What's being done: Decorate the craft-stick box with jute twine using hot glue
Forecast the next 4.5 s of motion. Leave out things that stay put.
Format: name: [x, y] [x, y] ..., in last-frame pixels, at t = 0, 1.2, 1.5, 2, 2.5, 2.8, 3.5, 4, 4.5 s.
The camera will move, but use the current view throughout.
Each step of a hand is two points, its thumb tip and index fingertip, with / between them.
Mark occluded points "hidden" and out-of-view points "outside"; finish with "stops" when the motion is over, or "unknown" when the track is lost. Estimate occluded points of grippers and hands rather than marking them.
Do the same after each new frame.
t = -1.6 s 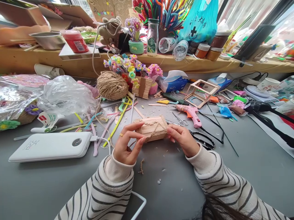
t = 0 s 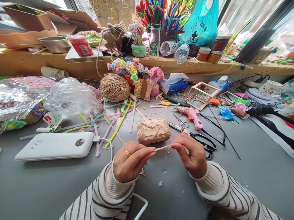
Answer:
craft-stick box wrapped with twine: [153, 131] [153, 131] [153, 131] [153, 131] [153, 131] [153, 131] [153, 131] [154, 132] [154, 144]
long strand of jute twine: [162, 148] [159, 149] [160, 149] [167, 154] [165, 155] [166, 156] [165, 155] [157, 154] [159, 155]
left hand: [151, 152]/[153, 149] [144, 151]/[143, 150] [146, 153]/[144, 153] [163, 156]/[165, 154] [162, 157]/[164, 155] [163, 159]/[166, 157] [163, 157]/[165, 156] [147, 143]/[139, 117] [144, 136]/[135, 124]
right hand: [175, 144]/[171, 150] [175, 145]/[175, 155] [175, 143]/[176, 158] [175, 150]/[169, 155] [169, 154]/[167, 157] [169, 152]/[171, 162] [169, 154]/[168, 156] [170, 144]/[170, 146] [172, 147]/[174, 150]

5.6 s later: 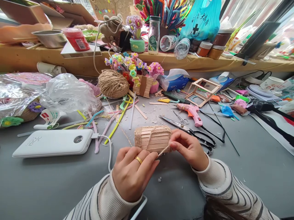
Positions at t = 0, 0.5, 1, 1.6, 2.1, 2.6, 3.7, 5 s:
long strand of jute twine: [163, 150] [155, 154] [155, 146] [161, 144] [160, 139] [161, 137] [159, 136] [156, 136]
left hand: [155, 157]/[157, 156] [136, 164]/[138, 163] [140, 138]/[137, 141] [151, 148]/[153, 141] [149, 142]/[151, 141] [148, 141]/[151, 141] [147, 142]/[149, 142] [143, 142]/[146, 142]
right hand: [170, 143]/[172, 146] [170, 144]/[172, 147] [169, 145]/[171, 149] [168, 140]/[168, 142] [171, 136]/[169, 136] [171, 139]/[171, 128] [173, 131]/[167, 137] [166, 134]/[166, 140]

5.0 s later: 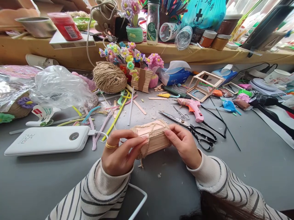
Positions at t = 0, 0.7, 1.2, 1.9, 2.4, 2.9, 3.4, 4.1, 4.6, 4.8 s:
craft-stick box wrapped with twine: [152, 137] [152, 135] [152, 135] [148, 130] [149, 121] [152, 121] [150, 123] [153, 126] [153, 124] [151, 123]
long strand of jute twine: [156, 132] [159, 130] [161, 131] [145, 176] stops
left hand: [142, 139]/[145, 139] [152, 149]/[160, 144] [150, 150]/[158, 140] [152, 151]/[162, 145] [150, 140]/[127, 113] [154, 141]/[128, 113] [153, 146]/[123, 114] [149, 148]/[133, 117] [149, 146]/[134, 117] [152, 145]/[130, 114]
right hand: [165, 130]/[165, 137] [166, 132]/[165, 137] [166, 133]/[166, 138] [164, 129]/[163, 133] [162, 113]/[161, 117] [167, 113]/[161, 113] [166, 114]/[164, 117] [163, 113]/[170, 118] [166, 114]/[170, 119] [166, 118]/[162, 118]

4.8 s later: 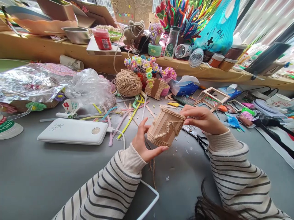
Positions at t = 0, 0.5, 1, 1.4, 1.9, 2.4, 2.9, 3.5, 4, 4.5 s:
craft-stick box wrapped with twine: [166, 126] [163, 125] [162, 124] [160, 121] [164, 125] [166, 129] stops
long strand of jute twine: [154, 175] [154, 175] [154, 175] [154, 175] [154, 175] [154, 175] [154, 175] [154, 175] [167, 156] [148, 178]
left hand: [165, 148]/[146, 117] [161, 141]/[146, 126] [160, 143]/[142, 124] [150, 132]/[135, 118] [159, 133]/[142, 119] [167, 136]/[141, 114] [170, 131]/[144, 112] [147, 162]/[156, 160] [154, 152]/[156, 151] [151, 165]/[147, 162]
right hand: [182, 124]/[177, 124] [179, 122]/[172, 120] [180, 122]/[173, 118] [177, 125]/[173, 125] [178, 126]/[174, 130] [178, 130]/[174, 135] [181, 127]/[174, 132] [182, 128]/[182, 138] [180, 127]/[176, 132] [181, 127]/[177, 133]

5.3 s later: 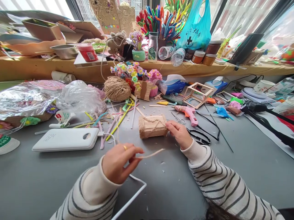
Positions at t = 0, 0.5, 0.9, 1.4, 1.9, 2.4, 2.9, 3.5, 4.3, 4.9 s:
long strand of jute twine: [152, 155] [158, 139] [162, 136] [161, 136] [159, 126] [159, 125] [159, 124] [158, 125] [156, 131] [113, 109]
pink hot glue gun: [188, 112] [188, 112] [188, 112] [188, 112] [188, 112] [188, 112] [188, 111] [191, 111] [178, 117] [176, 114]
left hand: [138, 154]/[142, 153] [149, 142]/[153, 142] [152, 140]/[159, 137] [152, 139]/[157, 135] [151, 136]/[155, 134] [150, 136]/[154, 133] [150, 135]/[154, 133] [150, 135]/[153, 133] [149, 134]/[152, 133] [127, 123]/[128, 126]
right hand: [166, 123]/[165, 130] [165, 123]/[166, 132] [165, 121]/[169, 133] [163, 125]/[163, 130] [163, 125]/[163, 128] [189, 109]/[192, 112] [184, 113]/[192, 113] [188, 114]/[195, 113] [173, 118]/[170, 121] [170, 115]/[169, 118]

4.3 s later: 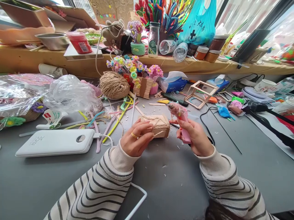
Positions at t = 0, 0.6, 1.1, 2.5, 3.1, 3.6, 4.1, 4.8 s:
long strand of jute twine: [158, 133] [110, 109] hidden hidden hidden hidden hidden hidden
left hand: [150, 137]/[154, 135] [126, 125]/[127, 128] [145, 134]/[131, 127] [144, 127]/[126, 127] stops
right hand: [177, 120]/[172, 122] [173, 116]/[171, 119] [175, 116]/[172, 119] [175, 121]/[185, 119] [174, 122]/[185, 114] [177, 122]/[184, 118] stops

